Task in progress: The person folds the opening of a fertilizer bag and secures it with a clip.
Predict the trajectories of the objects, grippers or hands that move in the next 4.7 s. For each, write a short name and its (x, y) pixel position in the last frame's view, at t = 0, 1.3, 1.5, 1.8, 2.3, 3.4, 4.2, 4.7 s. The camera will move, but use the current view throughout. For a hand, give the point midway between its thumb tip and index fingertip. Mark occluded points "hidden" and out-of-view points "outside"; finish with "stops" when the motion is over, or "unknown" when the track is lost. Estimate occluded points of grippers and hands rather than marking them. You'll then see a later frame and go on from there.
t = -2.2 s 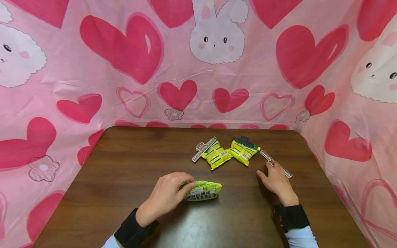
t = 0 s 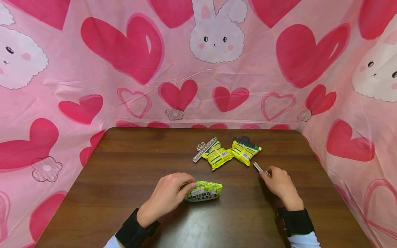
long beige paw-handled bag clip: (265, 174) (263, 183) (262, 185) (260, 184) (258, 185) (247, 184) (241, 182) (233, 185)
right hand: (262, 175) (261, 179) (259, 181) (257, 181) (253, 181) (243, 182) (239, 181) (230, 186)

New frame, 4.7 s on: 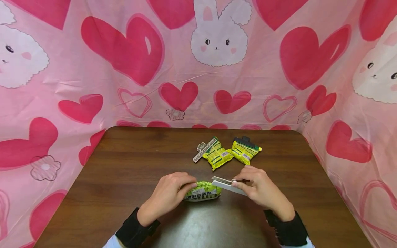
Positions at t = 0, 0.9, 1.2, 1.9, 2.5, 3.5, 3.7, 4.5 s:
long beige paw-handled bag clip: (233, 186) (224, 191) (220, 192) (220, 191) (218, 190) (212, 191) stops
left hand: (195, 187) (196, 190) (196, 190) (187, 192) (188, 190) (185, 190) (184, 190) (188, 189)
right hand: (230, 187) (220, 192) (217, 194) (216, 193) (213, 193) (209, 193) stops

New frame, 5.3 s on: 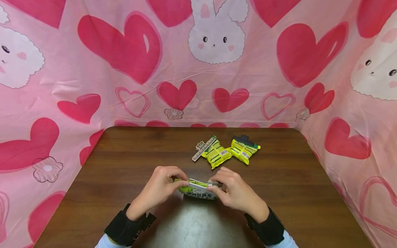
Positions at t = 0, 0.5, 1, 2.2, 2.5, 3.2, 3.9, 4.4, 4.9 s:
long beige paw-handled bag clip: (209, 187) (209, 185) (208, 185) (207, 187) (203, 193) (198, 198) (195, 203) (192, 207) (191, 210)
left hand: (186, 186) (184, 184) (185, 181) (186, 185) (183, 186) (178, 188) (176, 194) (182, 196) (181, 189)
right hand: (205, 189) (203, 190) (206, 191) (204, 194) (201, 198) (198, 202) (197, 207) (200, 205) (206, 205)

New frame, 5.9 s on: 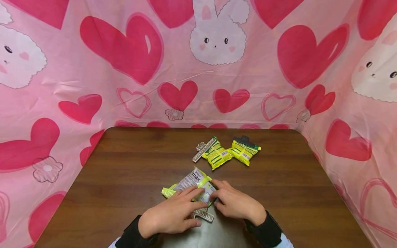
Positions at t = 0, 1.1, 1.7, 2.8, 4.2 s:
large lime-green and silver fertilizer bag: (194, 189) (187, 188) (188, 189) (184, 185) (182, 166)
long beige paw-handled bag clip: (192, 211) (170, 195) (169, 193) (163, 184) (166, 162)
left hand: (203, 217) (203, 210) (203, 217) (189, 206) (177, 190)
right hand: (210, 207) (200, 214) (206, 220) (211, 192) (213, 178)

